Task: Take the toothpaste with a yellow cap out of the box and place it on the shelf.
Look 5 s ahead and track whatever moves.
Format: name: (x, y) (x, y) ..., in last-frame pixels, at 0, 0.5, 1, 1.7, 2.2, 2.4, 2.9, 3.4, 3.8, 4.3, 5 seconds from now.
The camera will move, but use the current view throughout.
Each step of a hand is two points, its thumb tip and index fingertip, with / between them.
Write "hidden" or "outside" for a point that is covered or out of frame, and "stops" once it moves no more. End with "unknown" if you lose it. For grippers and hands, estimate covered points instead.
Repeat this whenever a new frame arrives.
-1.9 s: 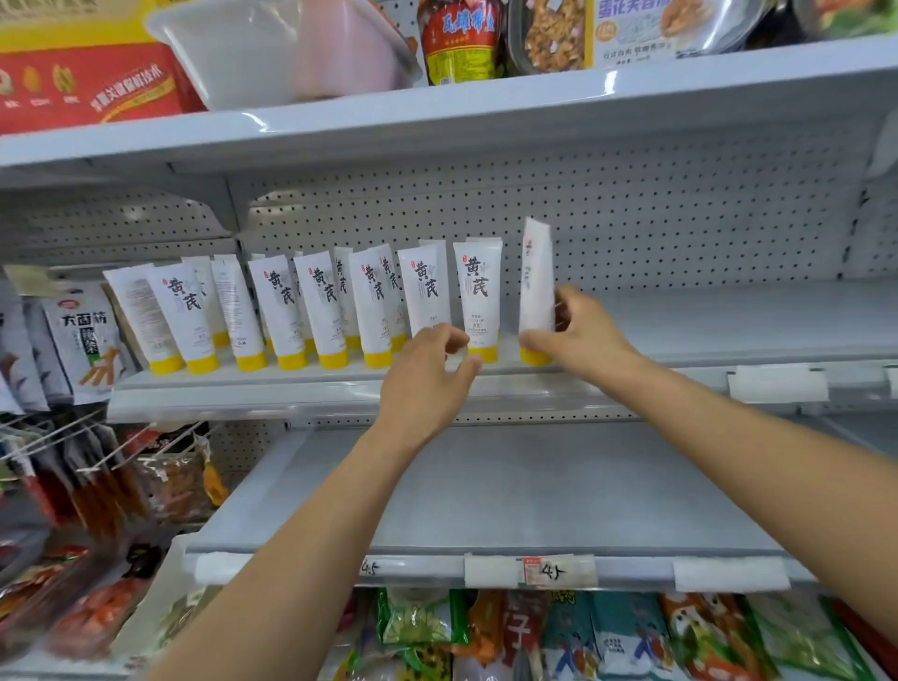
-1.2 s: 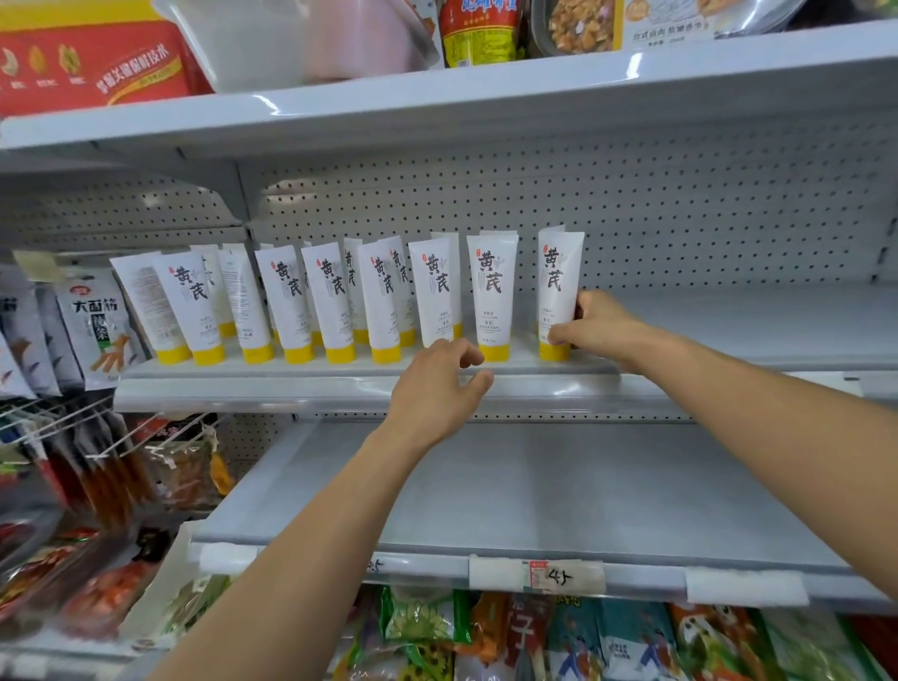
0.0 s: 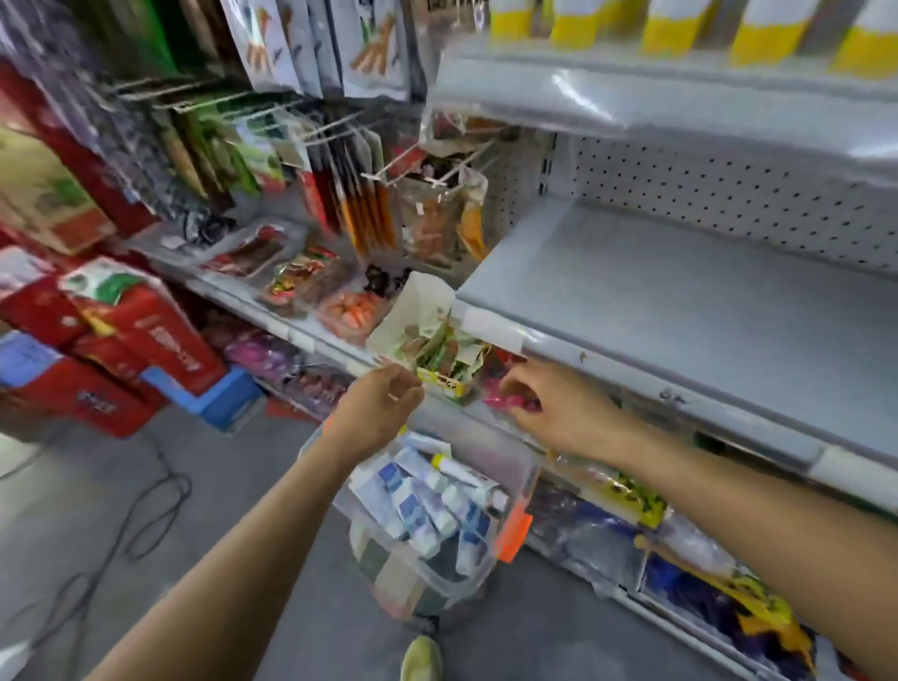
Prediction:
white tube with yellow cap: (464, 473) (464, 473) (445, 471) (474, 435) (683, 473) outside hidden hidden hidden hidden hidden
white tube with yellow cap: (425, 442) (425, 442) (423, 445) (412, 443) (586, 462) (783, 459) outside outside outside outside hidden
left hand: (418, 391)/(417, 391) (383, 438)/(379, 431) (401, 448)/(400, 430) (399, 442)/(393, 444) (627, 509)/(649, 488) (816, 543)/(831, 506) outside outside outside outside unknown
right hand: (510, 407)/(501, 394) (448, 456)/(451, 453) (448, 470)/(452, 450) (471, 447)/(486, 425) (701, 454)/(693, 473) outside/(892, 545) outside unknown

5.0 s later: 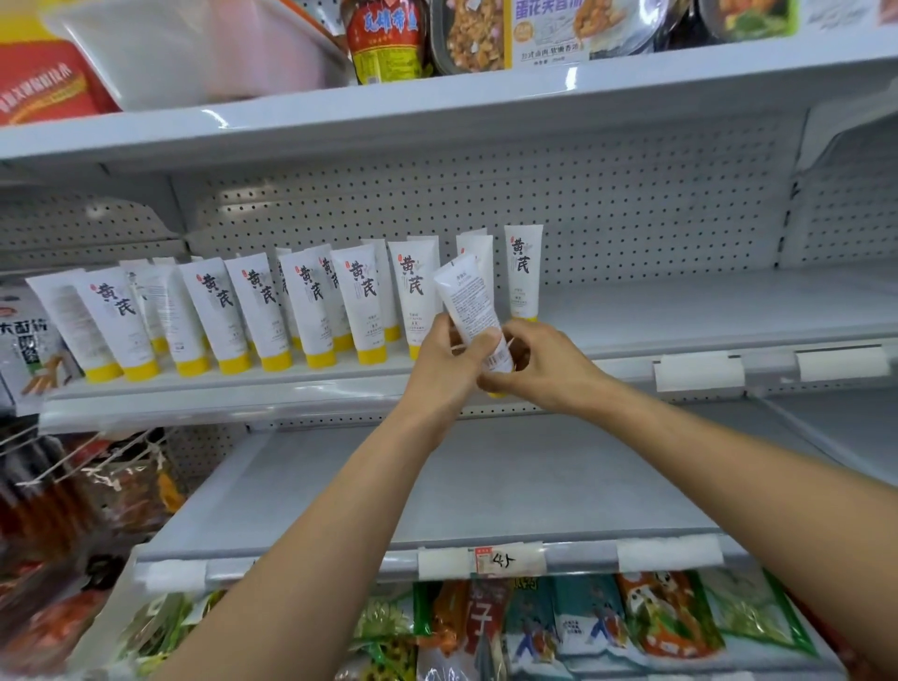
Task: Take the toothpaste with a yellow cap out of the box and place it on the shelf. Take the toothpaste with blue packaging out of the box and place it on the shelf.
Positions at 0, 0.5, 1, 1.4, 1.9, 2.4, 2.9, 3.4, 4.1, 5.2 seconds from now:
white tube with yellow cap: (476, 317) (540, 281) (531, 288) stops
blue and white tube: hidden hidden hidden hidden hidden hidden outside outside outside (629, 266)
blue and white tube: outside outside outside outside outside outside outside outside outside (514, 345)
left hand: (489, 329)/(479, 312) (478, 369)/(464, 343) (470, 370)/(459, 349) (437, 418)/(430, 396) (228, 647)/(230, 632) outside outside outside outside (534, 366)/(510, 332)
right hand: (474, 377)/(482, 354) (515, 331)/(530, 302) (515, 340)/(523, 321) (505, 381)/(498, 355) (296, 582)/(292, 570) outside outside outside outside (597, 311)/(604, 287)

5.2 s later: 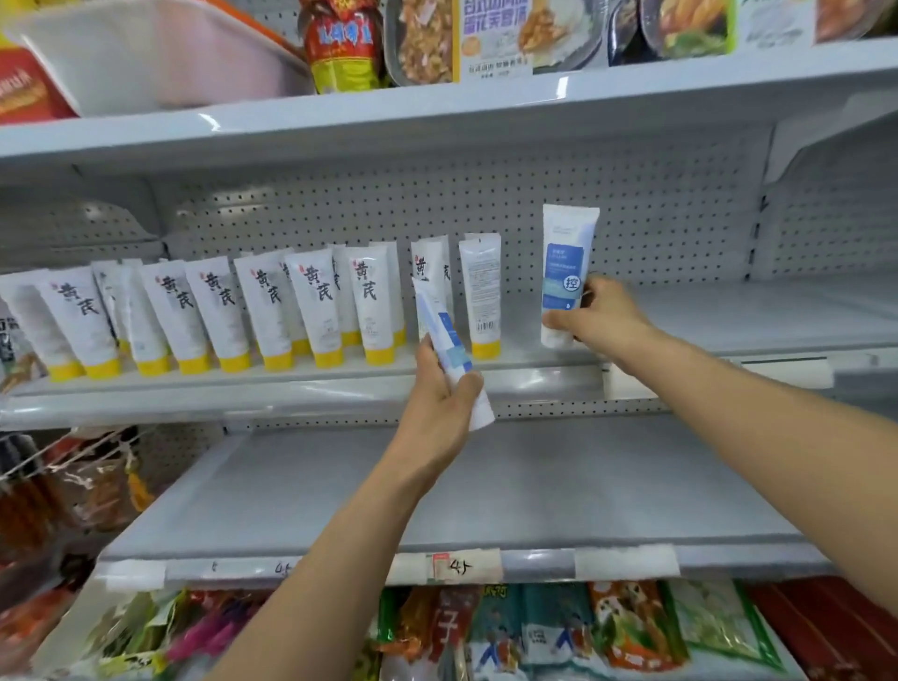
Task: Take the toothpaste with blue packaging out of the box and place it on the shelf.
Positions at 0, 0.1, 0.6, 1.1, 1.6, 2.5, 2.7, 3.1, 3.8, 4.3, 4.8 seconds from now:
blue and white tube: (564, 275) (557, 281) (540, 277) (542, 229) stops
blue and white tube: (452, 351) (455, 347) (467, 333) (494, 317) (546, 270) (553, 288) stops
left hand: (471, 371)/(452, 338) (476, 361)/(448, 324) (491, 348)/(459, 307) (506, 340)/(498, 298) (548, 314)/(541, 285) (512, 354)/(504, 336) (503, 365)/(497, 347) (439, 485)/(429, 462) outside outside outside
right hand: (543, 319)/(553, 295) (537, 320)/(546, 297) (529, 311)/(532, 296) (554, 317)/(555, 302) (542, 345)/(534, 302) (536, 349)/(540, 318) (564, 335)/(576, 299) (507, 466)/(491, 425) outside outside outside

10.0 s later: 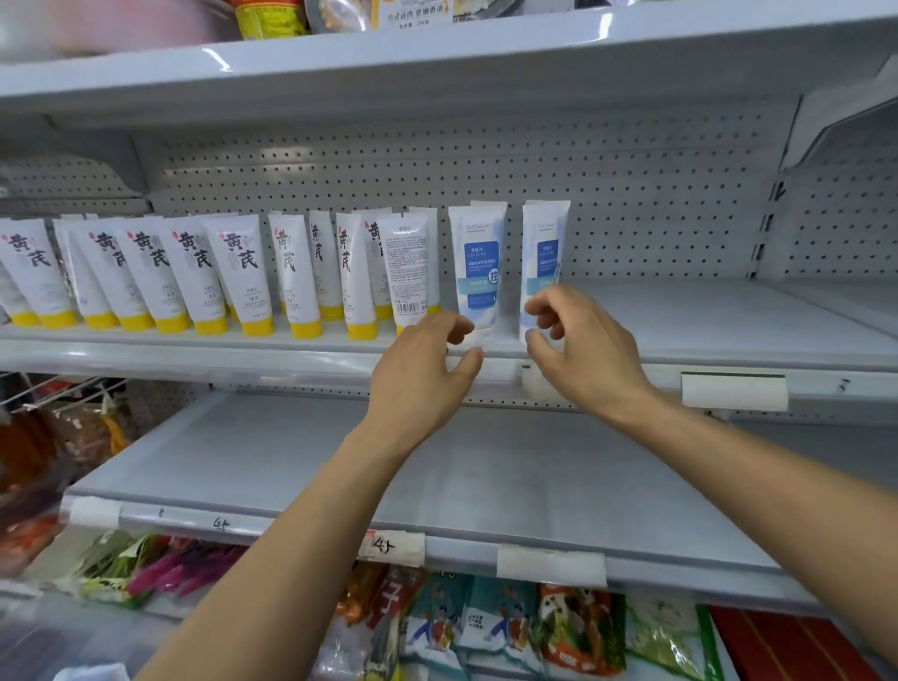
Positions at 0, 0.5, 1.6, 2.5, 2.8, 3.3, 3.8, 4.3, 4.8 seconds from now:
blue and white tube: hidden hidden outside outside (74, 678) (68, 618) (230, 602) (481, 482) (608, 292)
blue and white tube: hidden hidden outside outside outside (47, 653) (205, 626) (403, 509) (479, 372)
left hand: (478, 345)/(471, 324) (301, 501)/(296, 481) outside outside outside (66, 633)/(77, 628) (228, 618)/(240, 597) (437, 512)/(434, 502) (505, 377)/(500, 367)
right hand: (532, 327)/(531, 309) (337, 470)/(330, 454) outside outside (54, 674)/outside (72, 644)/(85, 615) (249, 637)/(254, 600) (472, 529)/(468, 484) (578, 343)/(598, 305)

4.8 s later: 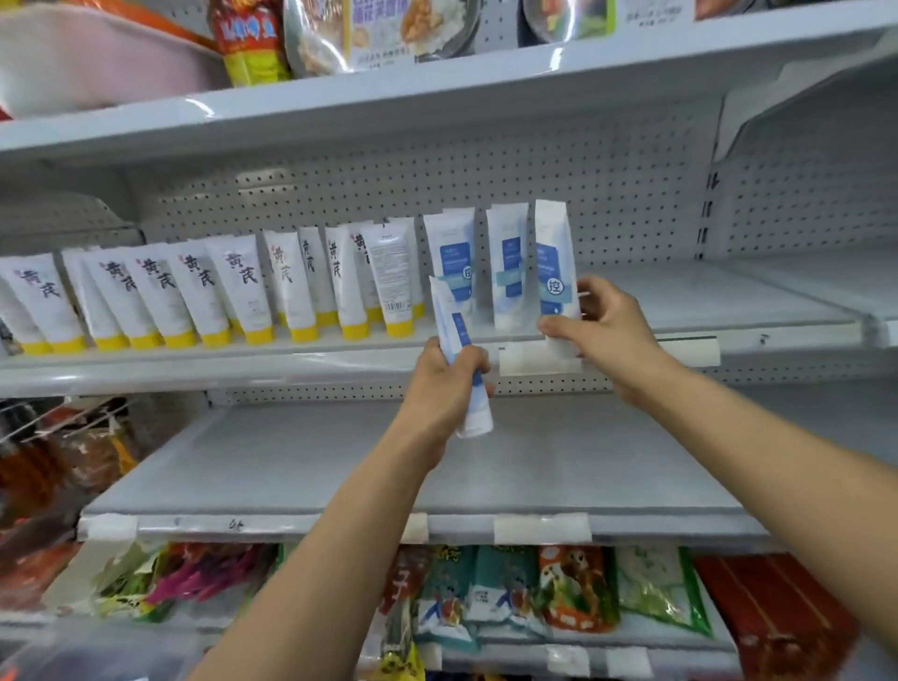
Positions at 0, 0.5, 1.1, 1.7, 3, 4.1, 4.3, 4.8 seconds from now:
blue and white tube: (556, 277) (569, 259) (560, 252) (575, 246) (575, 246) hidden hidden hidden
blue and white tube: (460, 354) (476, 320) (481, 311) (498, 295) (566, 263) hidden hidden hidden
left hand: (481, 354)/(478, 347) (494, 317)/(488, 302) (500, 305)/(488, 291) (517, 295)/(524, 271) (521, 326)/(509, 316) (84, 602)/(84, 595) outside outside
right hand: (539, 321)/(553, 289) (550, 294)/(571, 268) (541, 290)/(562, 262) (504, 351)/(493, 327) (553, 306)/(572, 286) (167, 566)/(166, 550) (119, 607)/(124, 597) outside

